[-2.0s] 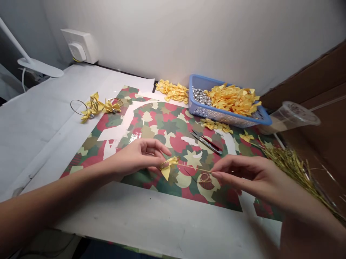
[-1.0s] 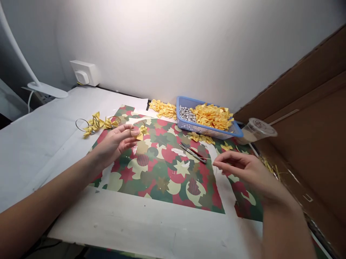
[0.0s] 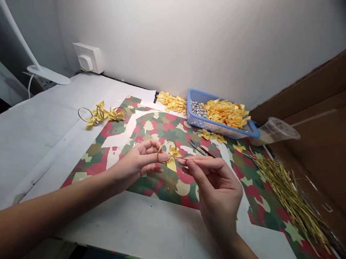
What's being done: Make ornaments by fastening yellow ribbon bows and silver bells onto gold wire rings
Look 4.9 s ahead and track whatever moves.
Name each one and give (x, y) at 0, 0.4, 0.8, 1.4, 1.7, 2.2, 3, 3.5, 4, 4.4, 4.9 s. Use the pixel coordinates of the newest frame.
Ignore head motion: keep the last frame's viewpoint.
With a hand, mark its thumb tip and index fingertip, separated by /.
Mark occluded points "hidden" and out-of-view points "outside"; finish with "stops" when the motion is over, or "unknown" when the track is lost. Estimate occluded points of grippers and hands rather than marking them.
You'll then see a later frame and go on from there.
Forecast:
left hand: (171, 155)/(161, 154) (172, 155)/(160, 154) (173, 157)/(161, 155) (174, 155)/(162, 154) (173, 154)/(163, 155) (175, 156)/(163, 153) (174, 158)/(163, 155) (174, 160)/(160, 157) (175, 160)/(157, 159) (174, 162)/(150, 157) (175, 161)/(156, 159)
right hand: (189, 165)/(193, 167) (188, 164)/(192, 168) (188, 162)/(191, 164) (189, 162)/(193, 166) (188, 163)/(193, 167) (189, 158)/(191, 161) (187, 157)/(190, 161) (187, 157)/(192, 161) (187, 158)/(192, 163) (185, 157)/(189, 162) (182, 158)/(186, 162)

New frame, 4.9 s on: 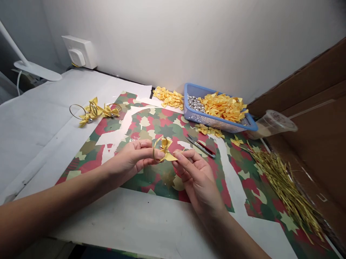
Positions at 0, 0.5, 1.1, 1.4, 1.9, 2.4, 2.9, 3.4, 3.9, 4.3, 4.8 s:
gold wire ring with yellow ribbon bow: (164, 149) (165, 149) (164, 148) (165, 150) (166, 149) (160, 143) (159, 143) (160, 145) (166, 158) (167, 162) (166, 164)
left hand: (169, 157)/(150, 155) (168, 155)/(157, 155) (169, 153)/(152, 154) (171, 157)/(148, 154) (170, 155)/(149, 154) (163, 148)/(141, 149) (161, 145)/(134, 148) (162, 153)/(134, 147) (162, 159)/(138, 155) (169, 168)/(142, 158) (167, 172)/(143, 160)
right hand: (176, 153)/(181, 157) (176, 153)/(180, 158) (177, 152)/(181, 157) (175, 155)/(179, 157) (175, 153)/(177, 156) (183, 152)/(174, 146) (178, 154)/(167, 147) (173, 159)/(164, 149) (171, 161)/(160, 158) (171, 161)/(166, 169) (178, 166)/(173, 170)

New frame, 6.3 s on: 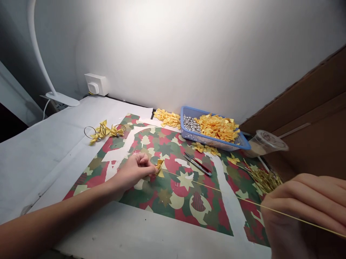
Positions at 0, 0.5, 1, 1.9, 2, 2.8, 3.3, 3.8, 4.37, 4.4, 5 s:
gold wire ring with yellow ribbon bow: (159, 167) (160, 170) (162, 171) (165, 175) (166, 175) (168, 180) (164, 169) (154, 158) (161, 166) (161, 166) (166, 173)
needle with yellow thread: hidden hidden (260, 195) hidden hidden hidden (176, 173) (184, 162) (159, 179) (159, 179) hidden
left hand: (157, 171)/(140, 165) (157, 173)/(140, 166) (160, 173)/(141, 166) (163, 181)/(148, 178) (163, 182)/(155, 177) (163, 180)/(164, 178) (162, 176)/(160, 168) (154, 164)/(145, 161) (158, 173)/(155, 173) (158, 173)/(155, 173) (160, 176)/(158, 177)

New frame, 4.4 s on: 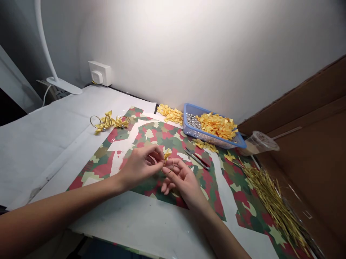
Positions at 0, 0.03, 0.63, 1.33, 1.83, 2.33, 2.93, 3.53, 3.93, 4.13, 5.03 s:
gold wire ring with yellow ribbon bow: (168, 156) (167, 156) (172, 163) (174, 162) (169, 173) (172, 182) (170, 180) (169, 174) (169, 174) (169, 174) (165, 173)
needle with yellow thread: (165, 168) (165, 168) hidden hidden hidden hidden hidden hidden hidden hidden (180, 169)
left hand: (164, 162)/(162, 162) (164, 162)/(162, 162) (167, 165)/(164, 166) (166, 166)/(166, 167) (169, 165)/(164, 161) (162, 173)/(162, 178) (169, 177)/(166, 181) (166, 173)/(166, 178) (166, 173)/(166, 177) (166, 173)/(165, 178) (160, 168)/(161, 169)
right hand: (163, 166)/(165, 165) (163, 166)/(165, 165) (171, 163)/(172, 168) (174, 163)/(174, 166) (171, 163)/(171, 168) (171, 171)/(173, 171) (172, 176)/(173, 186) (174, 171)/(176, 182) (175, 168)/(177, 179) (175, 168)/(178, 179) (182, 162)/(184, 168)

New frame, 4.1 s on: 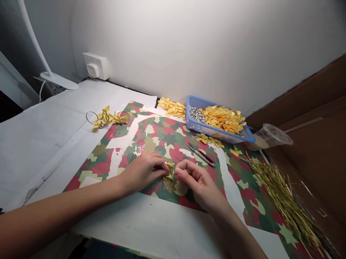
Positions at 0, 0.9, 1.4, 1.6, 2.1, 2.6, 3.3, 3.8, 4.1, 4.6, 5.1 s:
gold wire ring with yellow ribbon bow: (170, 172) (165, 171) (165, 167) (167, 167) (167, 155) (169, 154) (171, 159) (171, 162) (168, 157) (167, 156) (171, 158)
needle with yellow thread: hidden (182, 166) (182, 168) (186, 177) (236, 153) (212, 156) (180, 164) (177, 164) (178, 163) (179, 162) (177, 164)
left hand: (167, 171)/(166, 175) (161, 166)/(162, 167) (163, 170)/(155, 169) (166, 170)/(159, 171) (165, 159)/(159, 164) (166, 157)/(166, 155) (170, 161)/(162, 155) (169, 164)/(165, 158) (166, 160)/(162, 159) (167, 159)/(165, 158) (169, 162)/(170, 160)
right hand: (177, 167)/(180, 177) (184, 159)/(186, 165) (185, 164)/(186, 172) (186, 174)/(192, 182) (253, 145)/(256, 148) (216, 153)/(217, 156) (184, 163)/(184, 171) (179, 164)/(178, 170) (179, 162)/(180, 169) (180, 160)/(180, 167) (176, 161)/(176, 167)

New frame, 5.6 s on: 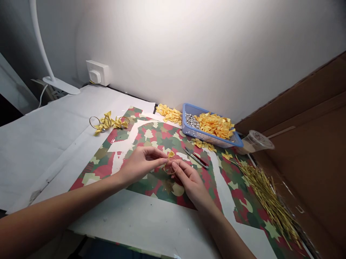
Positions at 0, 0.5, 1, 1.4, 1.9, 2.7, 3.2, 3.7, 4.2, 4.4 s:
gold wire ring with yellow ribbon bow: (170, 163) (163, 148) (165, 155) (167, 155) (161, 158) (161, 155) (163, 156) stops
needle with yellow thread: (178, 163) (179, 160) (177, 158) hidden hidden (219, 151) (250, 157) (212, 122) (196, 107) (171, 134)
left hand: (169, 160)/(168, 160) (162, 148)/(160, 148) (164, 155)/(163, 156) (166, 157)/(165, 158) (164, 165)/(162, 160) (159, 155)/(161, 157) (159, 155)/(163, 155) (162, 157)/(164, 156) (161, 157)/(164, 157) (159, 156)/(163, 157)
right hand: (172, 162)/(167, 169) (184, 160)/(180, 156) (181, 159)/(179, 159) (166, 161)/(162, 163) (164, 158)/(163, 162) (232, 149)/(228, 149) (275, 145)/(279, 148) (215, 118)/(218, 112) (197, 109)/(200, 103) (171, 136)/(171, 134)

